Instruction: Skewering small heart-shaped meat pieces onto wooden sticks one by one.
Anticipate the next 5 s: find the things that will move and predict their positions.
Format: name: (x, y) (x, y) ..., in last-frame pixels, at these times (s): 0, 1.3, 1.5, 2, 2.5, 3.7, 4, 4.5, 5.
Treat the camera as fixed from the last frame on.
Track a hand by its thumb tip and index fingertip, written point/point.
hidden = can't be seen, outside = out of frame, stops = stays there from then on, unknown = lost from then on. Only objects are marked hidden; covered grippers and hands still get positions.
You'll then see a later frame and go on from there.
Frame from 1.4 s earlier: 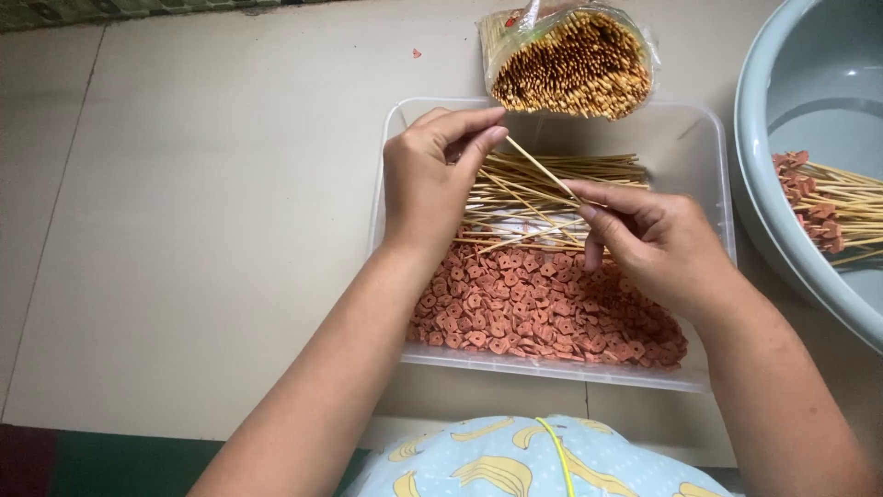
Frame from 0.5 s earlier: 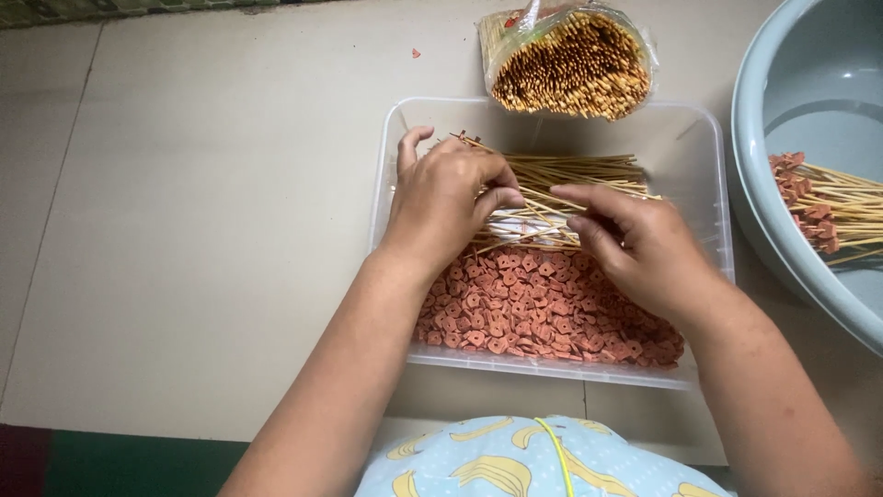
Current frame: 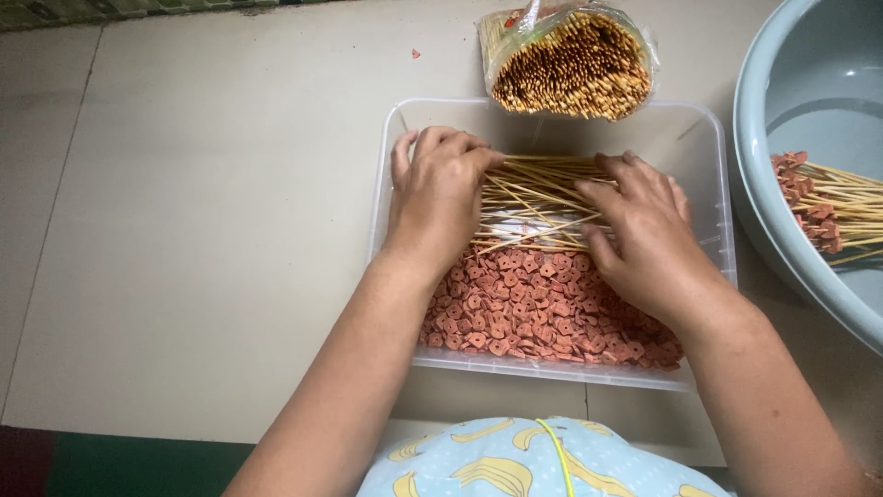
wooden skewer: hidden hidden hidden hidden hidden (555, 164) (542, 164) (535, 178) (534, 179)
left hand: (478, 171)/(498, 162) (525, 69)/(529, 76) (545, 70)/(537, 70) (547, 85)/(540, 86) (550, 88)/(539, 98) (496, 77)/(491, 96) (544, 299)/(521, 289) (560, 356)/(542, 326) (531, 322)/(544, 331)
right hand: (590, 233)/(581, 189) (584, 231)/(569, 200) (582, 230)/(569, 202) (583, 233)/(568, 207) (587, 234)/(566, 208) (582, 217)/(561, 189) (595, 210)/(579, 180) (587, 217)/(570, 189) (585, 220)/(567, 193)

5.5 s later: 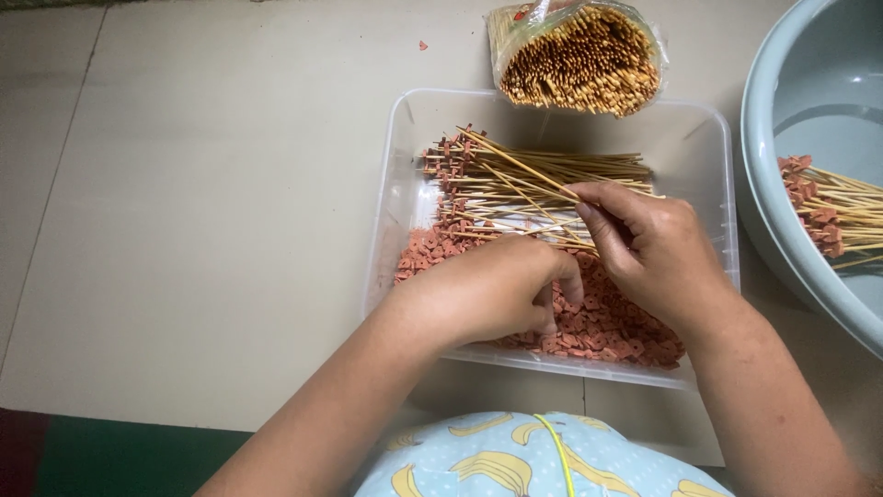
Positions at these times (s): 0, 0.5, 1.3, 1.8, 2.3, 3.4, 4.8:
wooden skewer: (538, 174) (540, 176) (540, 176) (540, 174) (542, 170) (545, 164) (562, 165)
heart-shaped meat piece: hidden hidden hidden hidden hidden (477, 110) (489, 123)
left hand: (540, 329)/(568, 310) (540, 338)/(577, 302) (570, 355)/(557, 348) (573, 320)/(548, 327) (575, 301)/(585, 306) (472, 118)/(473, 124) (486, 135)/(486, 111)
right hand: (589, 218)/(575, 189) (589, 220)/(575, 193) (589, 219)/(573, 191) (589, 219)/(574, 191) (592, 219)/(570, 187) (599, 219)/(563, 174) (619, 206)/(588, 197)

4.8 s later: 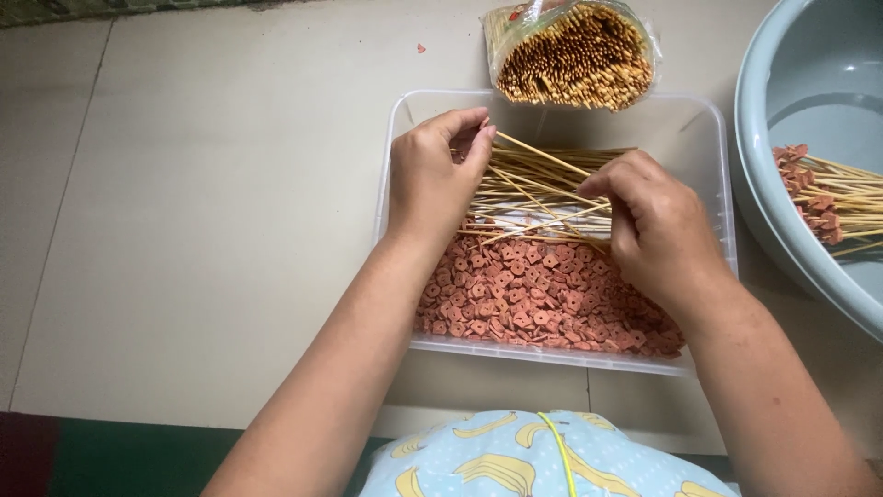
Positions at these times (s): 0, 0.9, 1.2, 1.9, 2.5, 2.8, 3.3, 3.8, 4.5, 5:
left hand: (485, 135)/(484, 111) (483, 141)/(483, 132) (491, 158)/(487, 158) (476, 141)/(477, 145) (495, 126)/(483, 112) (510, 112)/(520, 95) (502, 106)/(508, 99) (525, 88)/(535, 79) (481, 82)/(487, 77) (558, 275)/(556, 271)
right hand: (617, 203)/(587, 194) (610, 211)/(572, 192) (605, 204)/(565, 192) (584, 193)/(564, 167) (563, 223)/(552, 208) (568, 220)/(556, 204) (575, 220)/(564, 206) (578, 208)/(555, 185) (574, 192)/(550, 159) (601, 186)/(570, 155)

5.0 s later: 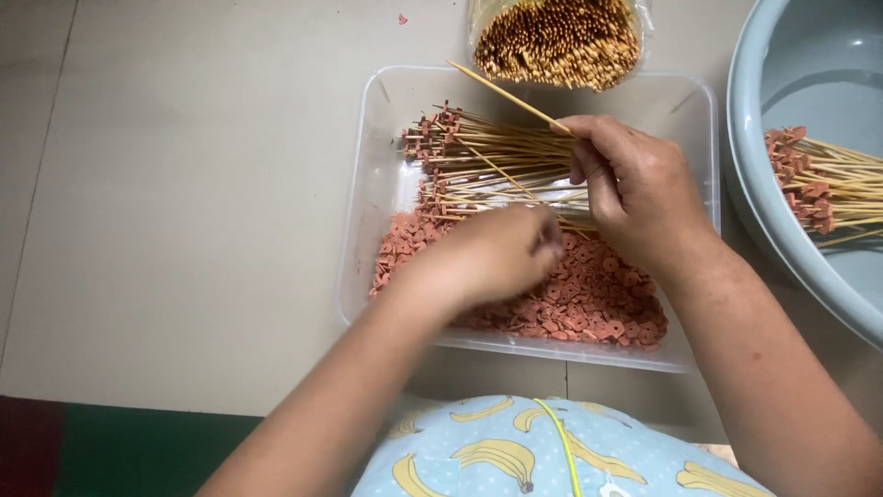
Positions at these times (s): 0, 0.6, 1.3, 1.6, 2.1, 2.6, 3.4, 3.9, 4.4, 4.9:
wooden skewer: (530, 109) (522, 120) (518, 125) (518, 123) (519, 122) (514, 136) (517, 145) (522, 145) (528, 142) (533, 120)
left hand: (547, 255)/(546, 252) (554, 330)/(539, 295) (527, 289)/(544, 292) (526, 291)/(555, 284) (542, 227)/(552, 208) (440, 90)/(436, 71) (443, 107)/(440, 88) (453, 107)/(451, 94) (452, 103)/(449, 81) (446, 105)/(444, 97)
right hand: (593, 160)/(560, 127) (577, 160)/(553, 134) (574, 163)/(554, 137) (574, 163)/(553, 136) (577, 164)/(551, 137) (569, 186)/(522, 135) (570, 184)/(525, 145) (576, 183)/(530, 142) (568, 169)/(539, 126) (590, 166)/(572, 146)

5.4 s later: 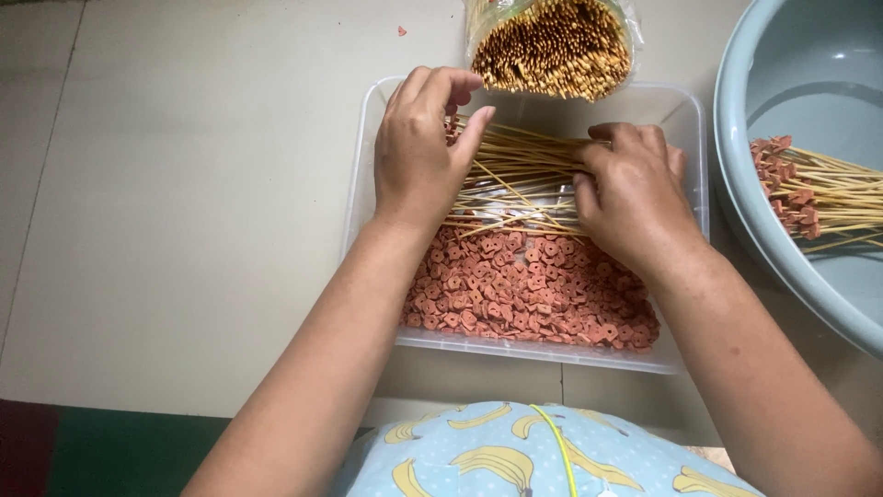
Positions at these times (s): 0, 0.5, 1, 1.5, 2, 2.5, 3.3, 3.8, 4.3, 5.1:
left hand: (477, 107)/(476, 85) (505, 96)/(511, 60) (506, 100)/(508, 56) (489, 98)/(501, 65) (502, 96)/(521, 68) (508, 97)/(524, 75) (537, 62)/(533, 39) (564, 1)/(549, 15) (676, 40)/outside (509, 228)/(479, 197)
right hand: (587, 182)/(573, 168) (582, 180)/(569, 161) (592, 176)/(575, 156) (582, 180)/(563, 167) (575, 186)/(557, 174) (578, 183)/(561, 188) (572, 192)/(554, 177) (577, 194)/(554, 176) (574, 171)/(584, 88) (572, 159)/(557, 149)

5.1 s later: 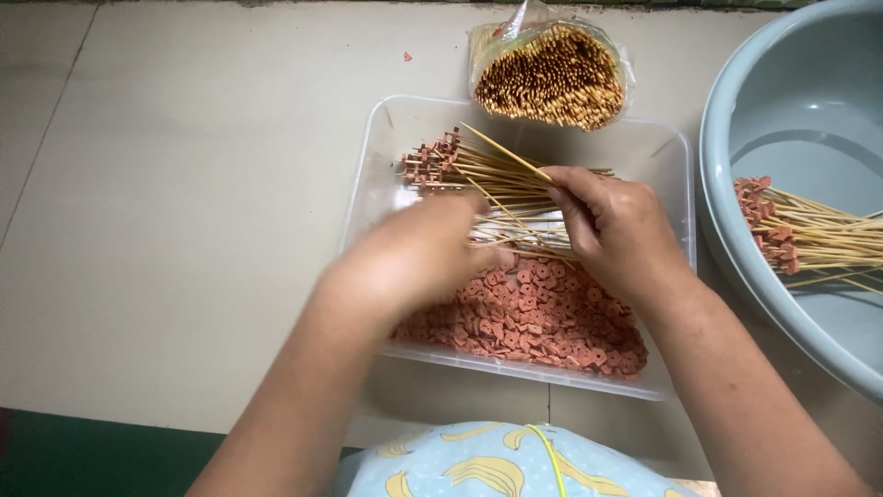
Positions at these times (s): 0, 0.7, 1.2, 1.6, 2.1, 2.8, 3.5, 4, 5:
wooden skewer: (524, 163) (521, 184) (522, 180) (523, 183) (523, 159) (522, 164) (522, 165) (526, 179) hidden
heart-shaped meat piece: hidden hidden hidden hidden (522, 247) (459, 118) hidden hidden hidden
left hand: (499, 254)/(471, 221) (523, 359)/(506, 321) (504, 310)/(501, 311) (500, 325)/(505, 295) (516, 249)/(523, 246) (459, 123)/(453, 98) (473, 132)/(475, 116) (507, 166)/(495, 153) (480, 114)/(491, 88)
right hand: (562, 190)/(548, 179) (555, 204)/(536, 195) (557, 201)/(538, 195) (557, 203)/(537, 193) (560, 190)/(537, 167) (563, 209)/(528, 163) (566, 210)/(528, 162) (551, 206)/(530, 179) (571, 220)/(550, 195)

